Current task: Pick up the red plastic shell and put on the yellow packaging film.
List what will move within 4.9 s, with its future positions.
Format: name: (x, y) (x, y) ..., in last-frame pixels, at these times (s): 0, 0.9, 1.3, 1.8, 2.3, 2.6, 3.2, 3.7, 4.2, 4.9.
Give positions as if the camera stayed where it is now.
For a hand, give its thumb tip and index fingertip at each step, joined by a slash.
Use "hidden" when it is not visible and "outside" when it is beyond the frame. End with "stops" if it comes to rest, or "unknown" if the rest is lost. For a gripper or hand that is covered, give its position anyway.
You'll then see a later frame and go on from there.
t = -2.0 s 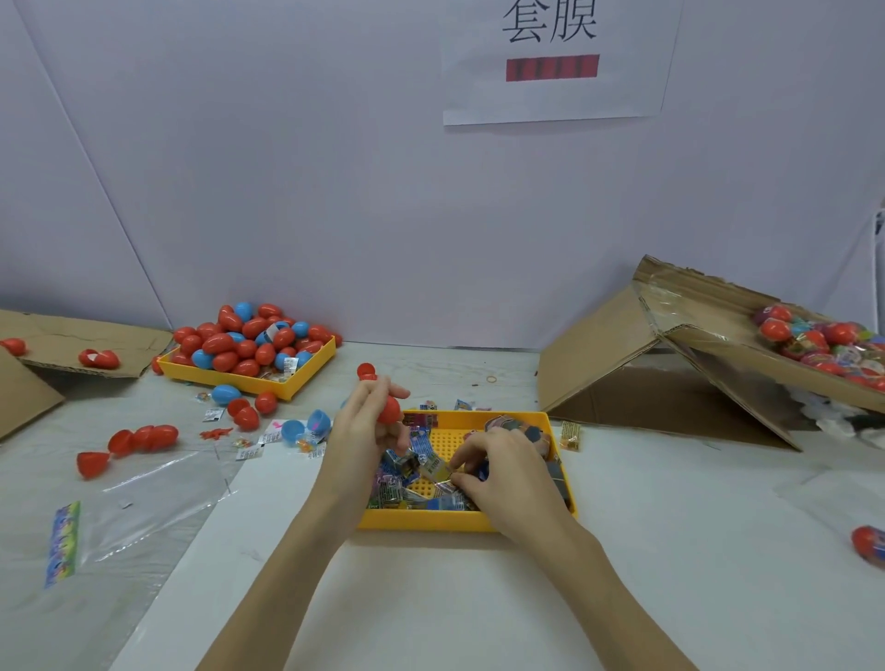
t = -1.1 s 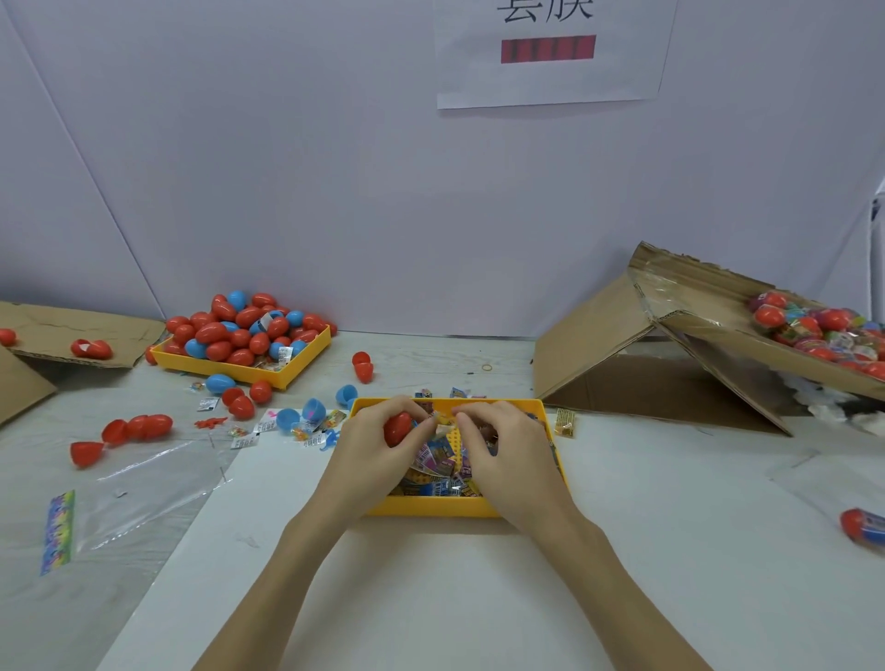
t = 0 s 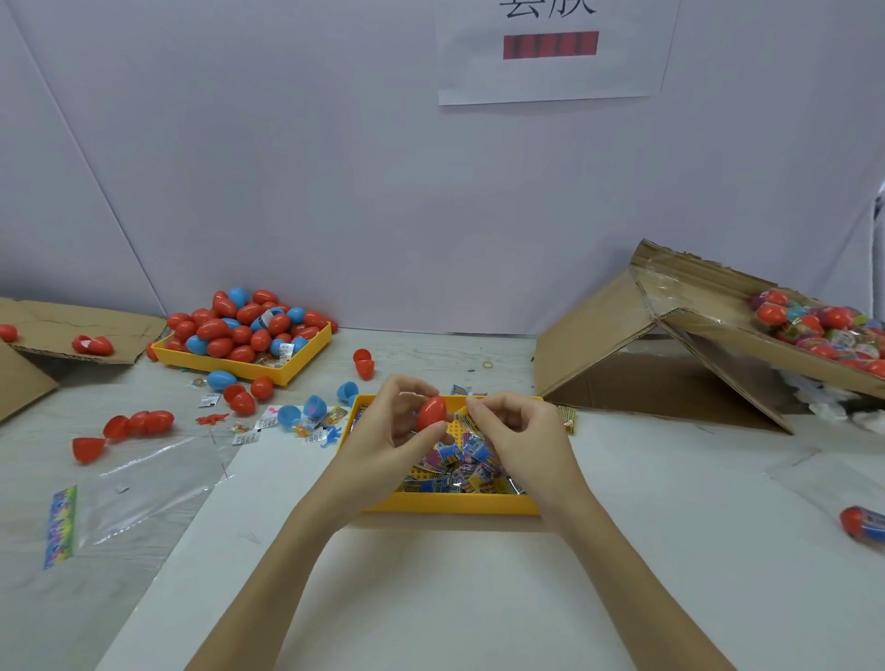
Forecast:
red plastic egg shell: (431, 412) (424, 405) (442, 402) (431, 392) (422, 404) (444, 404) (442, 404) (443, 403) (448, 406) (449, 411)
yellow packaging film sleeve: (469, 405) (459, 414) (467, 412) (477, 435) (474, 408) stops
left hand: (443, 424)/(438, 389) (433, 409)/(432, 386) (445, 419)/(442, 384) (419, 384)/(427, 398) (413, 378)/(431, 385) (441, 406)/(455, 394) (438, 399)/(449, 399) (437, 396)/(447, 405) (439, 399)/(453, 410) (439, 398)/(450, 411)
right hand: (472, 398)/(465, 412) (472, 414)/(465, 406) (455, 409)/(452, 395) (476, 394)/(443, 417) (479, 399)/(475, 394) (483, 393)/(474, 396) (481, 398)/(469, 396) (483, 398)/(479, 398) (485, 389)/(477, 398) (483, 392)/(468, 403)

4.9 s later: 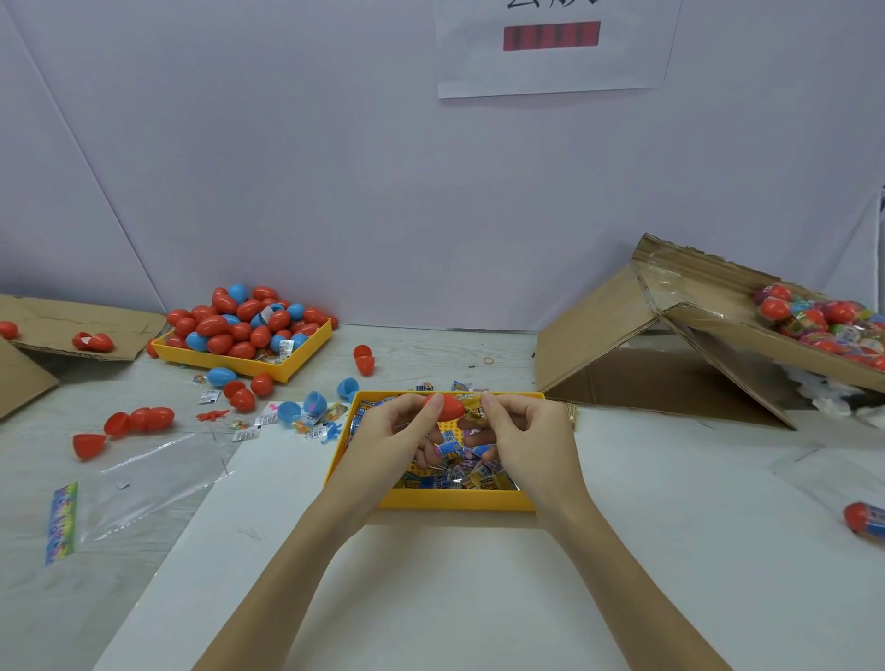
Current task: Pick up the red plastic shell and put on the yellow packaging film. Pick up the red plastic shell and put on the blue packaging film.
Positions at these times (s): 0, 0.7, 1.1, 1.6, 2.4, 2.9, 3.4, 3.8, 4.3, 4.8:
red plastic egg shell: (263, 385) (263, 385) (263, 385) (263, 385) (263, 385) (263, 385) (263, 385) (263, 385) (307, 382) (360, 379)
left hand: (439, 394)/(450, 407) (440, 396)/(450, 392) (443, 397)/(447, 387) (442, 400)/(447, 380) (456, 418)/(451, 372) (454, 412)/(456, 378) (406, 377)/(422, 386) (415, 401)/(421, 403) (278, 381)/(269, 385) (390, 382)/(378, 371)
right hand: (484, 387)/(468, 398) (470, 387)/(457, 401) (463, 401)/(465, 388) (462, 399)/(465, 387) (461, 393)/(438, 407) (464, 394)/(441, 414) (583, 318)/(530, 327) (496, 392)/(470, 416) (485, 400)/(466, 425) (480, 404)/(463, 427)

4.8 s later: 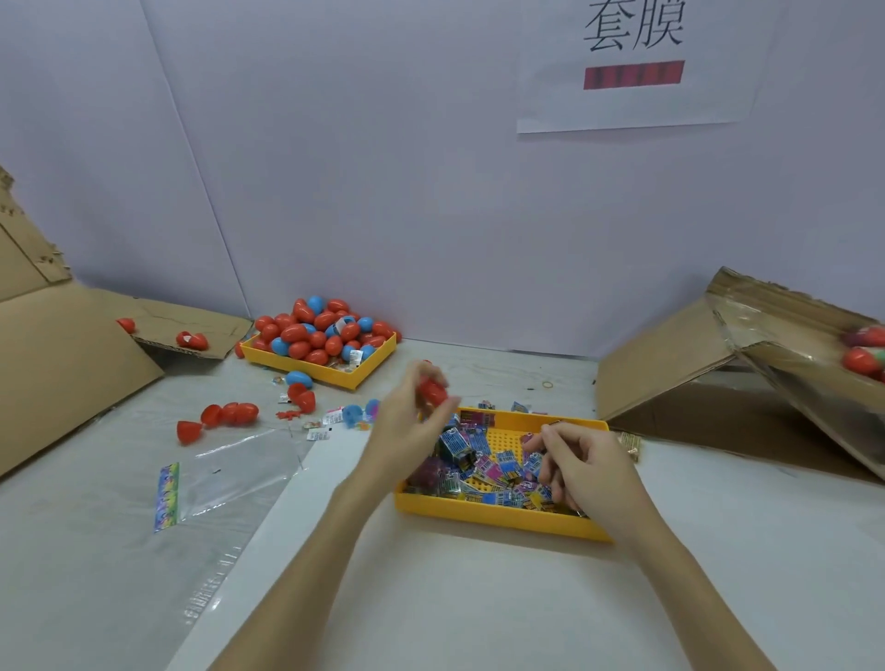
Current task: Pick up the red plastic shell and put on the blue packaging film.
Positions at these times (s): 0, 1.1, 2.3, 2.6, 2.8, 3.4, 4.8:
red plastic egg shell: (433, 393) (529, 429) (523, 419) (508, 422) (495, 411) (487, 419) (502, 421)
blue packaging film sleeve: hidden hidden hidden hidden hidden (520, 469) (544, 428)
left hand: (458, 398)/(448, 386) (540, 440)/(520, 417) (525, 430)/(523, 393) (519, 432)/(526, 391) (499, 423)/(511, 392) (488, 419)/(510, 405) (498, 409)/(513, 399)
right hand: (545, 427)/(527, 448) (535, 445)/(517, 406) (535, 429)/(524, 426) (548, 422)/(523, 438) (548, 442)/(532, 436) (523, 459)/(518, 454) (545, 422)/(539, 426)

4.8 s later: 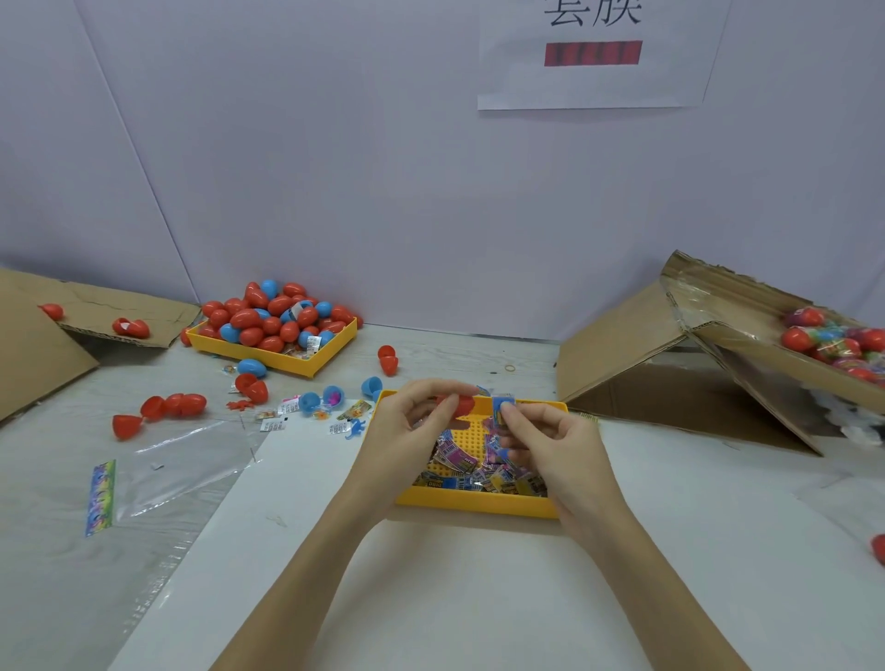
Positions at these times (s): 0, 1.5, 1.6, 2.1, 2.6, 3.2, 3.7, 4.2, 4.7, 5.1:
red plastic egg shell: (460, 404) (472, 408) (470, 407) (473, 407) (471, 406) (473, 406) (473, 402) (481, 403) stops
left hand: (458, 392)/(473, 382) (472, 408)/(473, 378) (472, 406)/(467, 371) (469, 405)/(469, 383) (471, 404)/(471, 385) (473, 401)/(473, 381) (473, 399)/(472, 377) (488, 423)/(482, 374) stops
right hand: (505, 404)/(499, 409) (500, 409)/(497, 396) (501, 407)/(500, 394) (499, 408)/(499, 393) (498, 412)/(496, 394) (504, 404)/(500, 389) (499, 403)/(496, 390) (502, 402)/(495, 394) (499, 399)/(498, 381) (499, 404)/(490, 391)

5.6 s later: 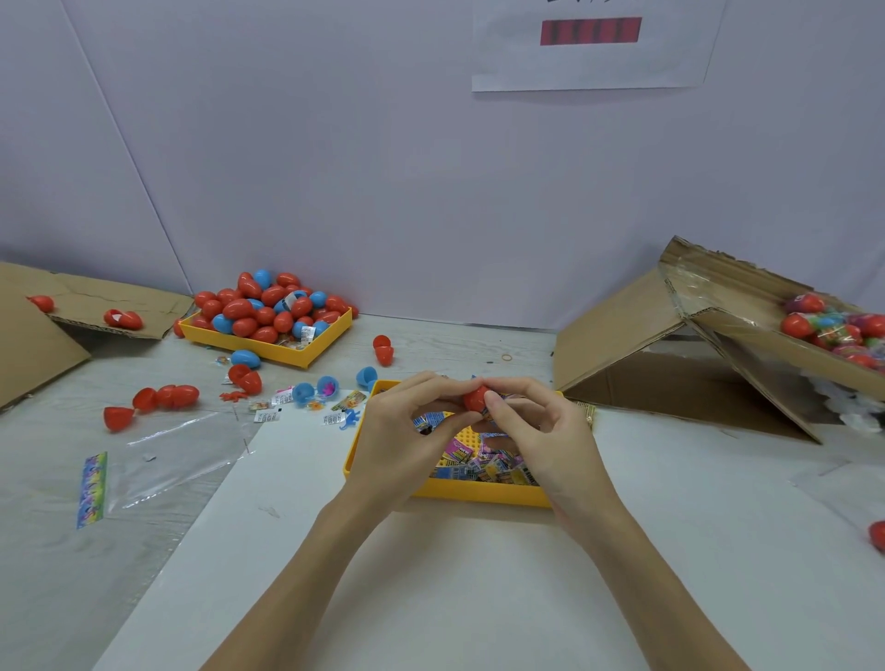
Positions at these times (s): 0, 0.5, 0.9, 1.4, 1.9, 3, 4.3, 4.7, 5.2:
red plastic egg shell: (476, 400) (478, 398) (478, 396) (476, 380) (473, 394) (484, 394) (475, 389) (482, 400) (486, 404)
blue packaging film sleeve: hidden hidden hidden (494, 384) (491, 393) (484, 403) (479, 389) (484, 395) (485, 403)
left hand: (472, 410)/(476, 374) (477, 411)/(472, 377) (475, 410)/(473, 376) (481, 402)/(473, 357) (477, 408)/(470, 367) (476, 389)/(485, 367) (464, 389)/(458, 373) (474, 391)/(472, 371) (479, 399)/(486, 365)
right hand: (490, 393)/(480, 378) (493, 392)/(483, 373) (492, 391)/(484, 379) (491, 383)/(477, 374) (491, 389)/(468, 393) (485, 385)/(463, 388) (505, 384)/(478, 412) (503, 380)/(482, 426) (502, 382)/(474, 428)

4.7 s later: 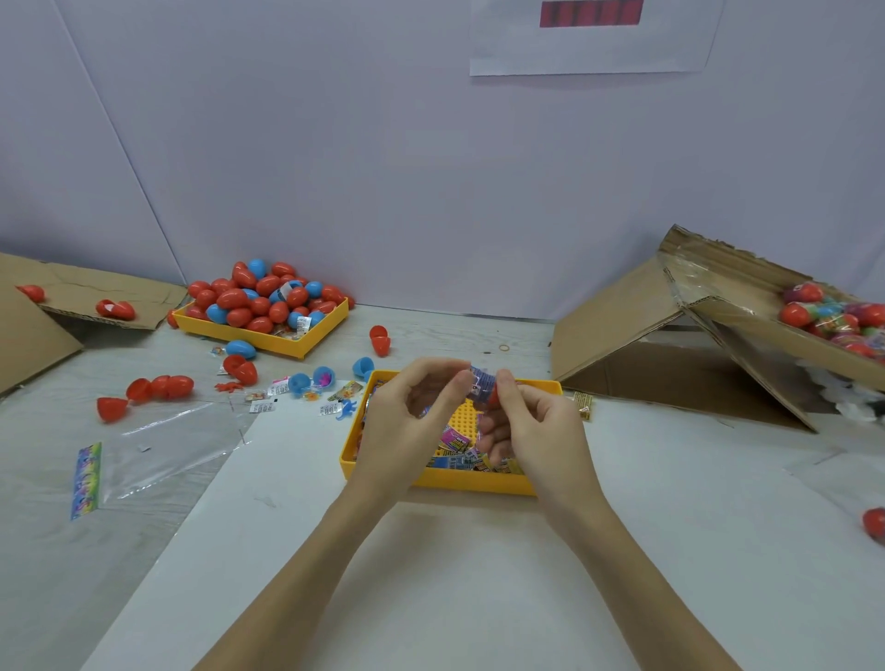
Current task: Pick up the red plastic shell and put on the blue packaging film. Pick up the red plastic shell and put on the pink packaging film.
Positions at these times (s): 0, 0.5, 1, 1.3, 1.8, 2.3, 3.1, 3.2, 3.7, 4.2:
red plastic egg shell: (480, 389) (484, 393) (481, 388) (477, 391) (478, 387) (476, 385) (586, 306) (666, 259) hidden hidden
blue packaging film sleeve: (481, 385) (482, 392) (485, 390) (485, 392) (484, 388) (481, 388) (588, 298) (677, 257) hidden hidden
left hand: (472, 380)/(470, 361) (476, 388)/(484, 354) (476, 388)/(475, 387) (467, 383)/(470, 385) (473, 394)/(473, 391) (469, 389)/(470, 391) (412, 364)/(425, 347) (413, 368)/(427, 356) (407, 381)/(417, 374) (310, 312)/(301, 304)
right hand: (501, 369)/(479, 415) (499, 371)/(472, 417) (502, 374)/(473, 405) (499, 369)/(474, 415) (498, 370)/(482, 412) (495, 373)/(487, 411) (576, 310)/(550, 310) (639, 268)/(609, 250) (521, 366)/(494, 402) (484, 390)/(479, 430)

